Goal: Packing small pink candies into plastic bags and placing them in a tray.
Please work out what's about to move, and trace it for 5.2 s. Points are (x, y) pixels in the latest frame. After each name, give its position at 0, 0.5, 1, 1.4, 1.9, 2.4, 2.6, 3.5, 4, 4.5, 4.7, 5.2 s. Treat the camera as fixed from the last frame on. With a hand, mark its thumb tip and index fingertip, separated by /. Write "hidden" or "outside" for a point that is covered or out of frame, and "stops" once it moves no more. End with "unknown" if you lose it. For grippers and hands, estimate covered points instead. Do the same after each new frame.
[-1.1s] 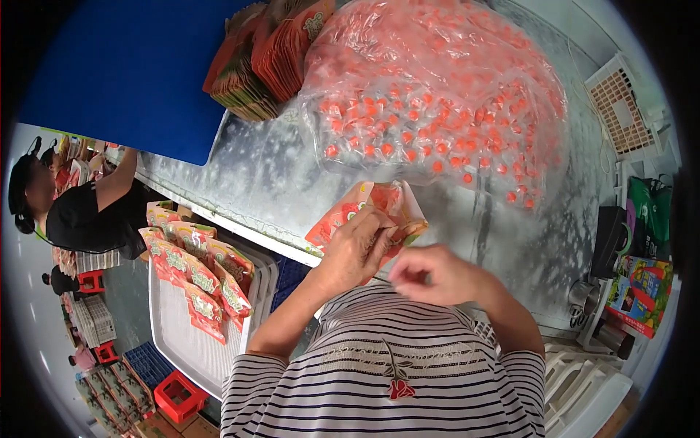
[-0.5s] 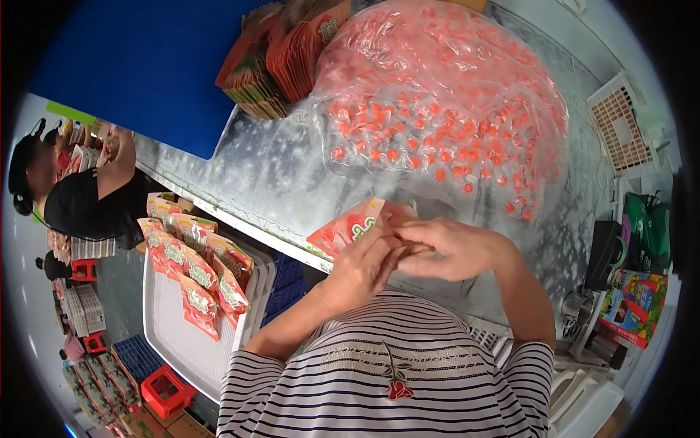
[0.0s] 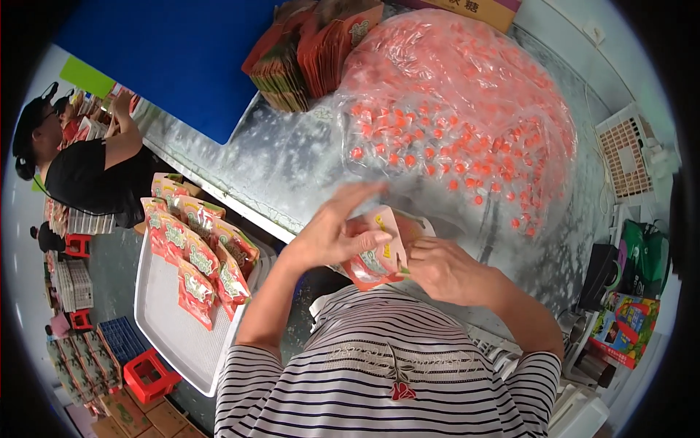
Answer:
filled red Peeled Fudge pouch: (374, 250) (373, 270) (384, 258) (387, 245) (385, 249) (384, 258) (381, 257) (310, 196) (150, 241) (161, 235) (166, 240) (162, 244)
left hand: (384, 235)/(384, 199) (401, 252)/(408, 253) (387, 236)/(396, 242) (364, 218)/(379, 218) (356, 222)/(372, 229) (384, 248)/(389, 234) (382, 238)/(387, 230) (368, 234)/(311, 183) (170, 241)/(145, 237) (175, 236)/(162, 236) (185, 245)/(175, 248) (249, 135)/(229, 117)
right hand: (414, 275)/(408, 271) (410, 291)/(414, 281) (409, 265)/(412, 250) (423, 235)/(421, 221) (422, 224)/(416, 218) (405, 243)/(400, 235) (405, 239)/(400, 232) (355, 208)/(353, 205) (349, 235)/(349, 232) (397, 246)/(397, 246) (409, 246)/(407, 248) (402, 237)/(400, 235)

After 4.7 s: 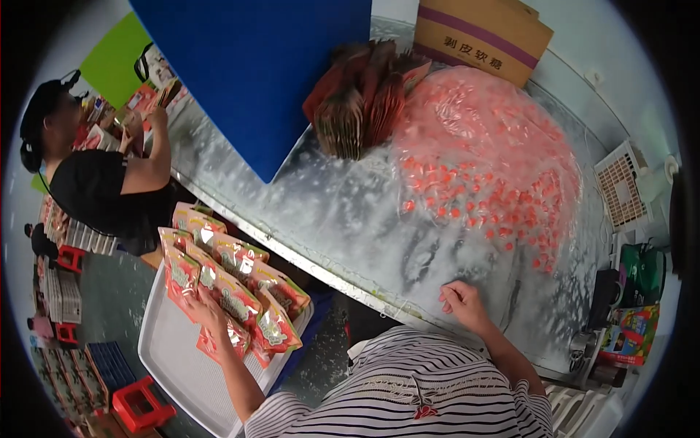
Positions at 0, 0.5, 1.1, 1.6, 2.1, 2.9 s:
bunch of flat empty red pouches: (392, 101) (392, 101) (406, 92) (400, 107) (422, 262) (416, 265)
left hand: (202, 287)/(189, 289) (300, 179)/(281, 157) (401, 92)/(393, 87) (383, 111)/(375, 110) (408, 270)/(407, 264) (395, 257)/(396, 258)
right hand: (445, 291)/(442, 293) (438, 283)/(435, 281) (434, 284)/(432, 282) (435, 283)/(433, 282) (437, 277)/(439, 263) (458, 285)/(462, 290)

